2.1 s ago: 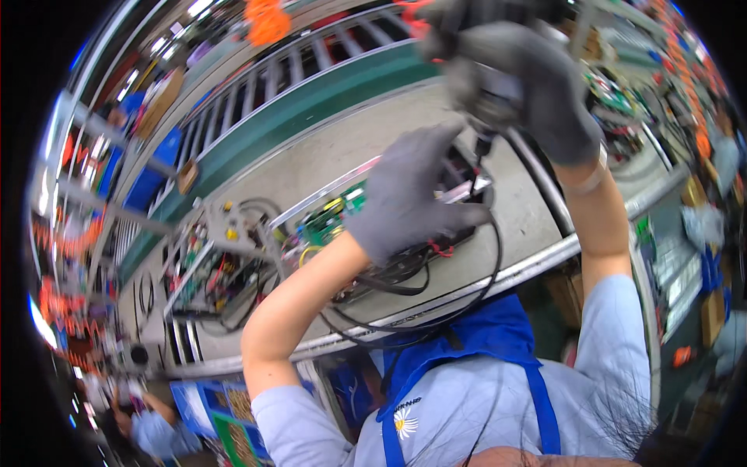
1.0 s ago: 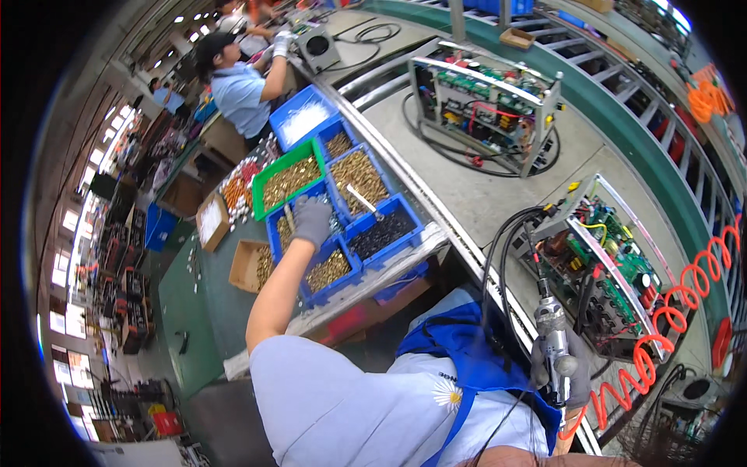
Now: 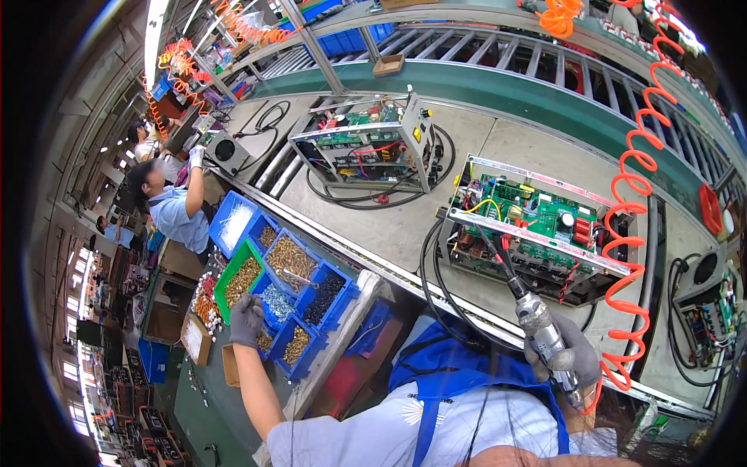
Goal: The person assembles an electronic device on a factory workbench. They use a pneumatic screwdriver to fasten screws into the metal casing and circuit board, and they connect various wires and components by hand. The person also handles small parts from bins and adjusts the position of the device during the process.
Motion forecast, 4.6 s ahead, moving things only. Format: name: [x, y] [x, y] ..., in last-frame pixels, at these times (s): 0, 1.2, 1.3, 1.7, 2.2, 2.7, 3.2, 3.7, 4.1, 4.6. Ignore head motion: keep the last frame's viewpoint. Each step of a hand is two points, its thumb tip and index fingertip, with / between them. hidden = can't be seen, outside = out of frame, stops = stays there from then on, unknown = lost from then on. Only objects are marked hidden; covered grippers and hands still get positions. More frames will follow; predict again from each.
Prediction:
silver pneumatic screwdriver: [542, 330] [670, 370] [705, 339] [610, 382] [583, 393] [584, 386] [574, 377] [576, 379] [575, 376] [521, 368]
left hand: [243, 295]/[247, 294] [608, 215]/[612, 216] [610, 217]/[613, 217] [597, 244]/[602, 241] [599, 253]/[608, 254] [594, 252]/[601, 252] [591, 252]/[600, 253] [588, 253]/[601, 256] [592, 240]/[603, 242] [547, 203]/[559, 197]
right hand: [557, 367]/[524, 320] [652, 420]/[663, 343] [683, 402]/[697, 322] [596, 417]/[606, 362] [564, 421]/[577, 376] [568, 414]/[577, 369] [563, 405]/[563, 367] [568, 396]/[564, 366] [558, 400]/[566, 365] [496, 400]/[520, 348]

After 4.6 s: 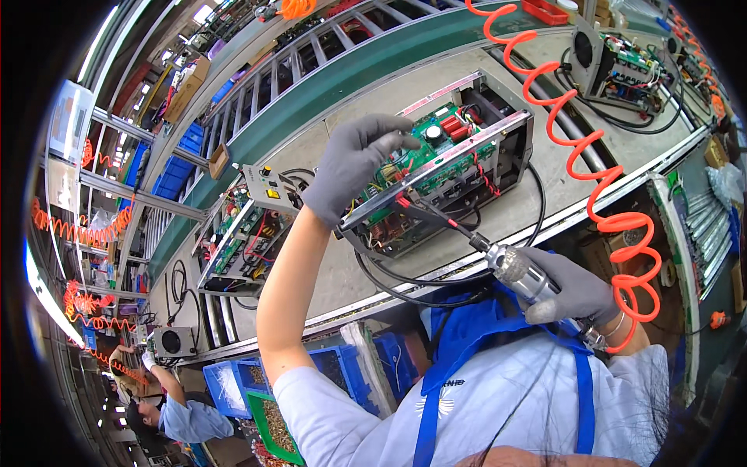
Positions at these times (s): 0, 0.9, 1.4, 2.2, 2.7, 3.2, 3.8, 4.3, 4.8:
silver pneumatic screwdriver: [522, 276] [484, 293] [475, 304] [438, 329] [496, 322] [632, 203] hidden hidden hidden
open electronic device with top rails and power cord: [432, 169] [428, 172] [427, 171] [429, 175] [422, 174] [416, 173] [416, 173] [425, 170] [437, 165]
gray work pallet: [438, 198] [438, 198] [438, 198] [438, 198] [438, 198] [438, 198] [438, 198] [458, 181] [461, 174]
left hand: [400, 140]/[407, 125] [399, 178]/[404, 164] [396, 176]/[404, 163] [391, 182]/[406, 166] [376, 187]/[394, 168] [340, 182]/[325, 154] [444, 275]/[463, 279] [449, 213]/[466, 209] [445, 221]/[462, 214]
right hand: [529, 319]/[505, 261] [488, 329]/[489, 262] [496, 322]/[482, 282] [480, 314]/[469, 298] [543, 286]/[518, 296] [636, 190]/[632, 192] [611, 225]/[600, 232] [564, 135]/[562, 118] [565, 147]/[565, 129]

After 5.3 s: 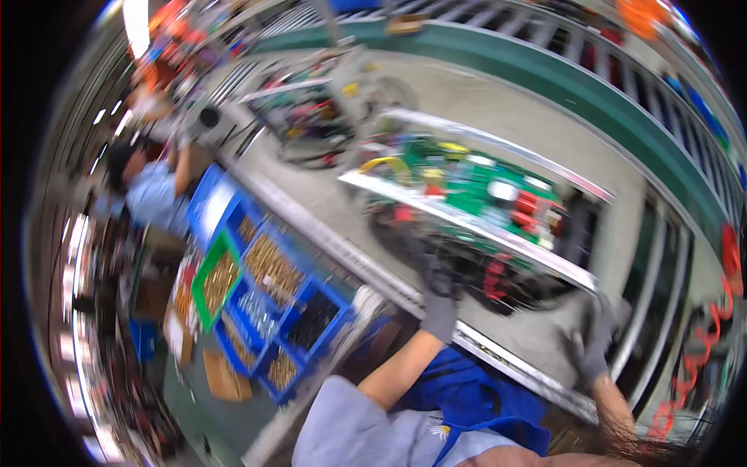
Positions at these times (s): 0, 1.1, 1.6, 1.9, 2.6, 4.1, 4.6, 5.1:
open electronic device with top rails and power cord: [481, 210] [391, 167] stops
open electronic device with green board and loose white wires: hidden [719, 350] [706, 329] [688, 318] [664, 287] [665, 316] [668, 344] [667, 371]
gray work pallet: [490, 239] [486, 175] [476, 189] [479, 188] [456, 208] stops
gray work pallet: hidden [693, 348] [657, 328] [623, 311] [605, 309] stops
left hand: [441, 281]/[443, 278] [472, 310]/[450, 276] [477, 308]/[473, 285] [494, 308]/[497, 281] [585, 225]/[585, 210] [570, 250]/[567, 234] [541, 236]/[534, 219] [635, 369]/[640, 343]
right hand: [574, 330]/[594, 297] [687, 320]/[694, 331] [642, 283]/[661, 288] [592, 275]/[614, 263] [634, 390]/[660, 384] [664, 352]/[664, 345] [640, 363]/[656, 348] [659, 343]/[661, 328]

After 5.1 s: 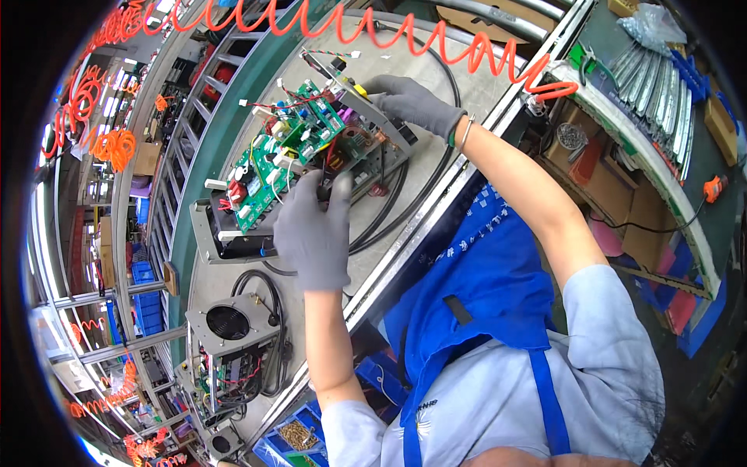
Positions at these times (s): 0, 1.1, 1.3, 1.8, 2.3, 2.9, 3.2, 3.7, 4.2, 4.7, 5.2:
open electronic device with green board and loose white wires: [298, 158] [303, 167] [301, 162] [296, 155] [293, 152] [291, 150] [292, 148] [290, 154] [296, 147] [311, 144] [318, 141]
left hand: [338, 178]/[313, 175] [337, 160]/[335, 158] [312, 161]/[329, 161] [321, 165]/[329, 166] [333, 172]/[327, 166] [332, 161]/[339, 169] [335, 165]/[338, 169] [333, 166]/[337, 168] [340, 167]/[331, 161] [339, 153]/[333, 138] [349, 132]/[348, 119]
right hand: [369, 102]/[360, 97] [397, 131]/[391, 118] [359, 159]/[349, 163] [338, 146]/[340, 154] [344, 133]/[338, 144] [345, 158]/[340, 161] [337, 139]/[336, 154] [344, 143]/[340, 154] [340, 153]/[339, 159] [352, 148]/[355, 145] [345, 152]/[347, 149]

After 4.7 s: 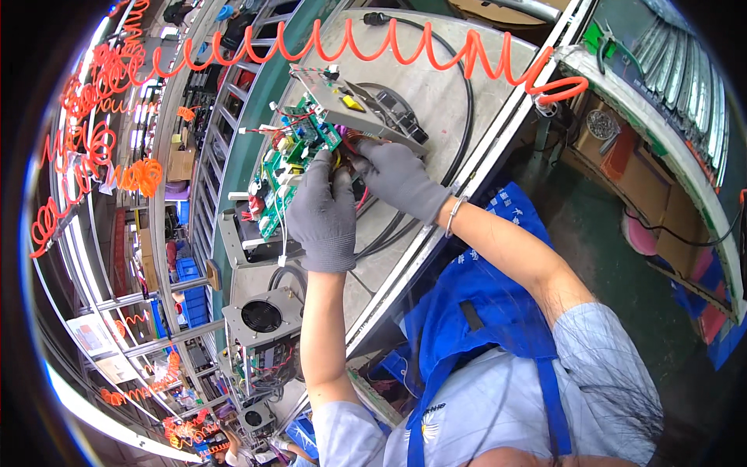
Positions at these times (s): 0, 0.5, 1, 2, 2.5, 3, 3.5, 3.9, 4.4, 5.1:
open electronic device with green board and loose white wires: [315, 163] [320, 161] [325, 161] [316, 162] [324, 167] [322, 168] [320, 170] [311, 170] [293, 183] [305, 180]
left hand: [340, 172]/[332, 159] [344, 153]/[341, 141] [340, 165]/[341, 151] [297, 99]/[293, 96] [292, 97]/[293, 94] [297, 111]/[287, 122] [311, 119]/[298, 119] [313, 116]/[301, 111] [391, 175]/[339, 163] [389, 131]/[383, 134]
right hand: [357, 161]/[362, 156] [352, 166]/[356, 160] [341, 164]/[347, 157] [343, 160]/[349, 160] [344, 166]/[348, 158] [334, 165]/[343, 166] [337, 166]/[348, 170] [352, 123]/[349, 107] [349, 90]/[347, 75] [327, 99]/[341, 92]

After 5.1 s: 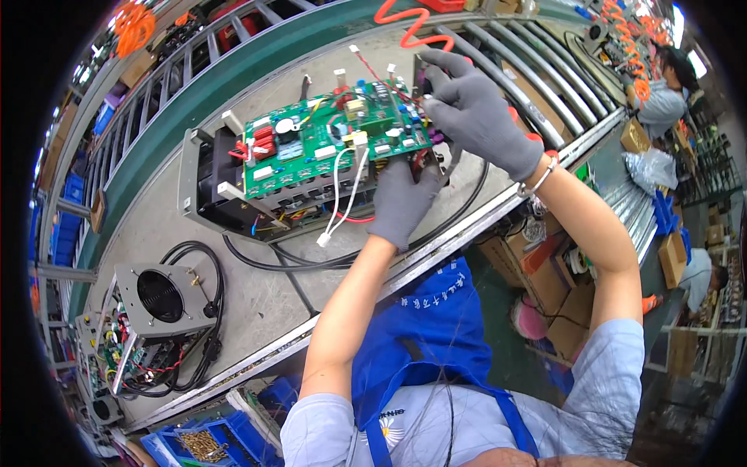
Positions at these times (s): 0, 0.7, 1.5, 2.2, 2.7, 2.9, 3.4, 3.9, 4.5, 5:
open electronic device with green board and loose white wires: [321, 158] [335, 172] [357, 168] [351, 163] [338, 164] [343, 158] [362, 149] [355, 148] [345, 140] [342, 142]
left hand: [436, 165]/[418, 162] [426, 170]/[414, 154] [419, 143]/[408, 141] [411, 148]/[402, 160] [406, 134]/[392, 136] [404, 126]/[389, 128] [425, 132]/[416, 140] [437, 160]/[410, 141] [412, 233]/[411, 208] [420, 272]/[421, 252]
right hand: [430, 106]/[437, 108] [417, 91]/[426, 87] [438, 93]/[438, 93] [396, 95]/[387, 85] [383, 80]/[380, 73] [397, 78]/[396, 73] [395, 68]/[390, 59] [449, 79]/[453, 86] [463, 89]/[469, 98] [479, 94]/[487, 97]

